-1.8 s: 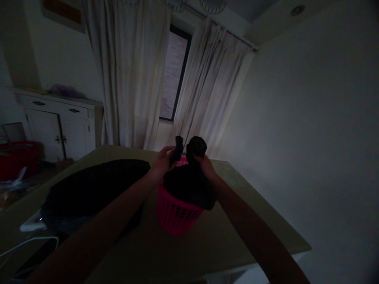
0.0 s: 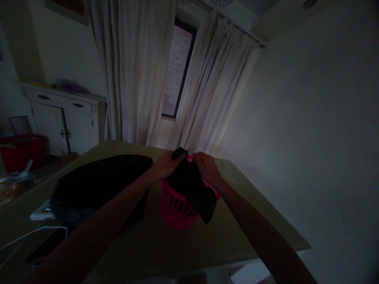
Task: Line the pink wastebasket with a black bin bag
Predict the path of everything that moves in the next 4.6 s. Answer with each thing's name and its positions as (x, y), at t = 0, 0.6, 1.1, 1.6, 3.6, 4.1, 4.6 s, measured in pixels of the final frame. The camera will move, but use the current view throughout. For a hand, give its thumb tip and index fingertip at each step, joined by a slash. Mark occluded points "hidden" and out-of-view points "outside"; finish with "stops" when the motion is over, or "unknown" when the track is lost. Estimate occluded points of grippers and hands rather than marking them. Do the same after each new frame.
small knotted black bin bag: (192, 185) (193, 187) (197, 182) (191, 180) (251, 212) stops
large open black bin bag: (99, 189) (99, 189) (99, 189) (99, 189) (187, 132) (186, 151) (172, 186)
left hand: (187, 154)/(181, 165) (184, 158)/(182, 165) (187, 168)/(184, 171) (165, 174)/(163, 174) (206, 123)/(204, 136) (188, 110)/(188, 121) (183, 156)/(182, 149)
right hand: (192, 152)/(192, 165) (189, 156)/(192, 171) (199, 152)/(198, 162) (200, 148)/(196, 158) (200, 159)/(205, 141) (207, 187)/(199, 184) (209, 159)/(205, 156)

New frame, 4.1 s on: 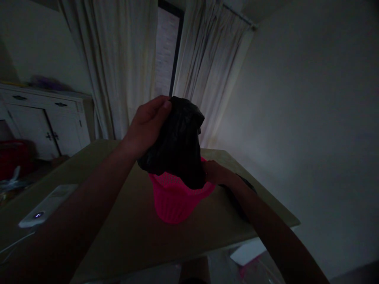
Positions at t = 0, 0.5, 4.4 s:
large open black bin bag: (176, 144) (165, 180) (185, 189)
left hand: (172, 97)/(174, 111) (175, 149)/(174, 142) (145, 172)/(152, 162)
right hand: (202, 178)/(194, 175) (202, 150)/(198, 147) unknown

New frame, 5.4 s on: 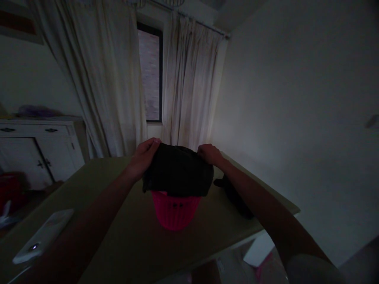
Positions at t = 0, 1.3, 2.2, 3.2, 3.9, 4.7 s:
small knotted black bin bag: (238, 199) (238, 199) (235, 193) (170, 164) (165, 171) (161, 173)
large open black bin bag: (178, 170) (164, 147) (68, 201) (70, 206) stops
left hand: (164, 139)/(161, 149) (148, 132)/(150, 125) (108, 188)/(108, 174) (160, 153)/(164, 151) (154, 160)/(158, 157) (159, 155)/(163, 155)
right hand: (200, 153)/(199, 153) (174, 114)/(173, 116) (225, 187)/(227, 180) (169, 137)/(176, 142) (181, 157)/(176, 155) (175, 159)/(170, 159)

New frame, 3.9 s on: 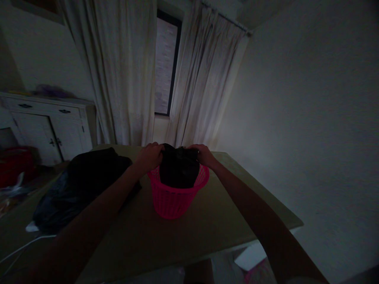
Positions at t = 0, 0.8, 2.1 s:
small knotted black bin bag: (179, 167) (176, 169) (172, 170)
left hand: (162, 153)/(167, 151) (168, 149)/(172, 150) (174, 150)/(170, 149)
right hand: (189, 154)/(184, 152) (183, 156)/(178, 155) (180, 160)/(180, 159)

